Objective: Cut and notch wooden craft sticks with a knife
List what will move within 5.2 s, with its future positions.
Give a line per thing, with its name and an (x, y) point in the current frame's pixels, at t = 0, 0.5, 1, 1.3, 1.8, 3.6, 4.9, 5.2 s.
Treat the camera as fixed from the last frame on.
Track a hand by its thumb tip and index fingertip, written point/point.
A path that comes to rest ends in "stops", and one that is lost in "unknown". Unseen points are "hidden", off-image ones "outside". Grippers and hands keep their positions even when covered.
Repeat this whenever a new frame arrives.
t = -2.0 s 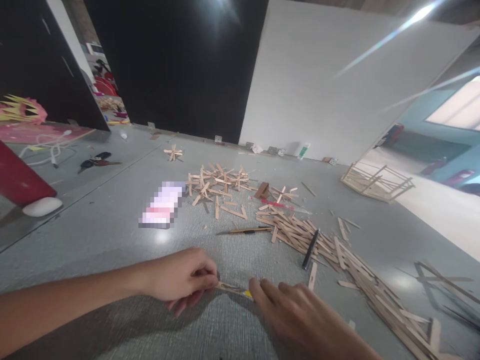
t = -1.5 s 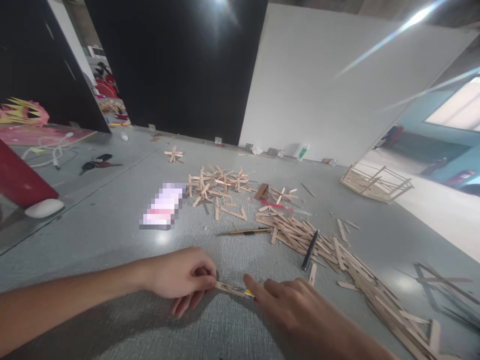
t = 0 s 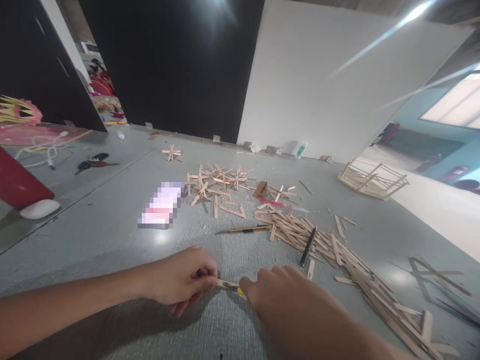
wooden craft stick with a slot: (227, 285) (228, 286) (225, 284) (228, 286) (225, 276) (228, 271) (228, 299) (230, 298)
large yellow utility knife: (264, 297) (266, 291) (265, 297) (264, 300) (259, 302) hidden (352, 256) (352, 256)
left hand: (224, 287)/(204, 294) (221, 288)/(204, 294) (223, 288)/(203, 294) (224, 291)/(206, 294) (216, 274)/(203, 293) (223, 269)/(209, 287) (219, 289)/(201, 312) (221, 289)/(202, 311)
right hand: (265, 301)/(256, 307) (259, 295)/(267, 309) unknown

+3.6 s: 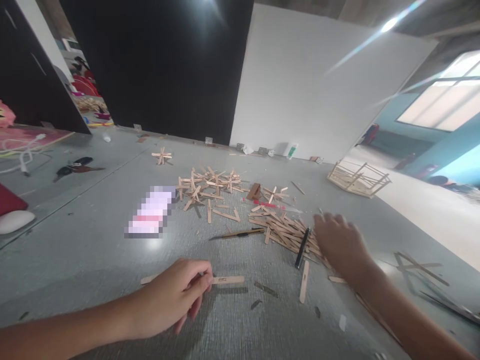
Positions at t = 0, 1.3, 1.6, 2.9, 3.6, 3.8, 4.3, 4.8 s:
wooden craft stick with a slot: (223, 280) (224, 310) (226, 309) (224, 307) (222, 302) stops
slim gold and black craft knife: (238, 234) hidden hidden hidden hidden hidden (258, 307) (255, 308)
left hand: (217, 279)/(203, 299) (215, 300)/(195, 327) (217, 300)/(197, 326) (215, 302)/(195, 324) stops

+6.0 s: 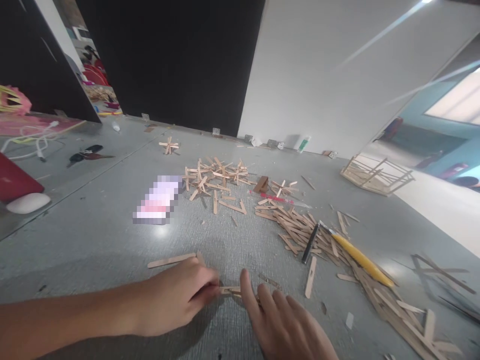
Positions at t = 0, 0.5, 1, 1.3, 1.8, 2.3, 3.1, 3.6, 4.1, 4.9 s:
wooden craft stick with a slot: (228, 290) (229, 289) (229, 288) (225, 289) (225, 289) (227, 257) (220, 269) (223, 282) (223, 283) (219, 283)
slim gold and black craft knife: hidden hidden hidden hidden hidden (251, 278) hidden hidden (271, 297) (245, 276)
left hand: (219, 285)/(202, 303) (222, 286)/(204, 305) (222, 286)/(204, 305) (223, 290)/(201, 304) (218, 288)/(202, 305) (197, 280)/(213, 274) (206, 260)/(194, 292) (215, 258)/(199, 292) (217, 262)/(201, 290) (217, 281)/(198, 292)
right hand: (262, 299)/(246, 279) (263, 299)/(253, 304) (264, 297)/(251, 298) (246, 307)/(245, 319) (256, 294)/(247, 305) (261, 288)/(237, 272) unknown

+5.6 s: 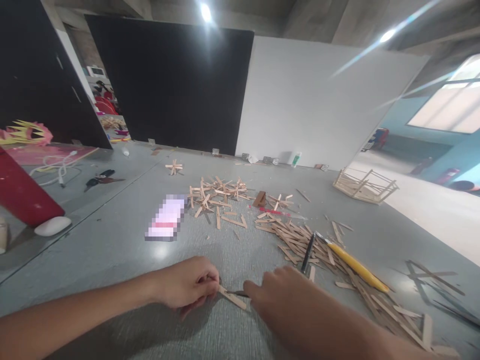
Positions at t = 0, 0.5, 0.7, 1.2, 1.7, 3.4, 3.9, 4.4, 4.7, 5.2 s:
wooden craft stick with a slot: (227, 294) (228, 294) (228, 295) (228, 295) (228, 253) (234, 269) (227, 276) (224, 295) (225, 292) (230, 298)
slim gold and black craft knife: (257, 296) (264, 310) (264, 311) (264, 314) (255, 282) (266, 288) (261, 297) (266, 274) (269, 283) (261, 300)
left hand: (221, 294)/(209, 303) (225, 290)/(208, 304) (226, 290)/(209, 304) (225, 292)/(209, 303) (231, 269)/(224, 259) (221, 272)/(211, 289) (220, 270)/(214, 279) (219, 278)/(207, 290) (220, 282)/(207, 292) (223, 298)/(214, 308)
right hand: (277, 303)/(261, 311) (268, 313)/(252, 298) (267, 315)/(251, 295) (277, 320)/(249, 297) (266, 296)/(249, 266) (281, 295)/(256, 283) (269, 296)/(252, 299) (274, 279)/(266, 280) (284, 295)/(263, 285) (282, 313)/(258, 314)

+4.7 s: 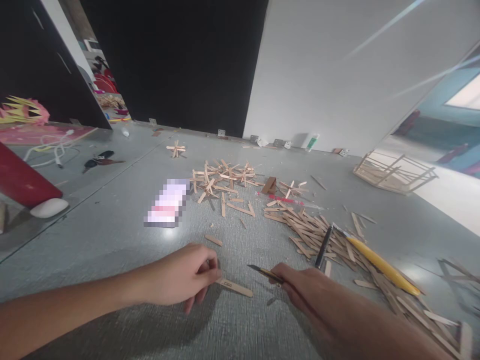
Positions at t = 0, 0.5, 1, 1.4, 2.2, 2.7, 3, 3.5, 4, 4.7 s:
wooden craft stick with a slot: (229, 286) (235, 293) (234, 292) (235, 288) (236, 286) (235, 278) stops
slim gold and black craft knife: (280, 279) (270, 297) (268, 300) (267, 298) (266, 295) (262, 282) (256, 290) hidden hidden hidden
left hand: (225, 275)/(211, 285) (228, 293)/(217, 303) (226, 290)/(217, 299) (227, 290)/(217, 299) (227, 290)/(214, 295) (228, 290)/(214, 292) (230, 290)/(215, 290) (232, 291)/(214, 293) (231, 292)/(213, 294) (230, 287)/(213, 293)
right hand: (297, 294)/(273, 281) (295, 313)/(267, 312) (290, 308)/(251, 290) (287, 309)/(252, 286) (279, 302)/(263, 304) (273, 281)/(263, 288) (266, 299)/(261, 305) (273, 275)/(266, 284) unknown

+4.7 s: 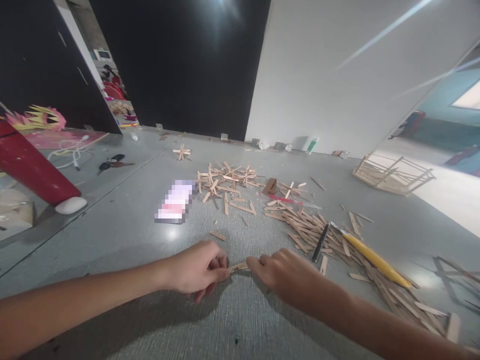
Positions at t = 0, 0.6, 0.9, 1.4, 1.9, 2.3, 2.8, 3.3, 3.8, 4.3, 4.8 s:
wooden craft stick with a slot: (237, 267) (237, 267) (237, 259) (247, 257) (243, 258) (243, 258) (244, 256) (247, 264) (241, 246) (241, 250) (241, 255)
slim gold and black craft knife: hidden (245, 289) (253, 279) (261, 280) (263, 272) (264, 271) (250, 292) (258, 274) (265, 259) (264, 262) (264, 269)
left hand: (234, 277)/(218, 281) (235, 274)/(222, 284) (229, 269)/(219, 279) (231, 264)/(225, 280) (230, 254)/(219, 275) (231, 256)/(217, 276) (236, 265)/(226, 286) (238, 271)/(222, 291) (234, 251)/(213, 262) (236, 254)/(216, 269) (232, 256)/(214, 273)
right hand: (270, 268)/(261, 276) (244, 290)/(242, 282) (268, 295)/(246, 269) (264, 285)/(252, 268) (264, 282)/(254, 266) (265, 274)/(255, 272) (245, 302)/(234, 288) unknown

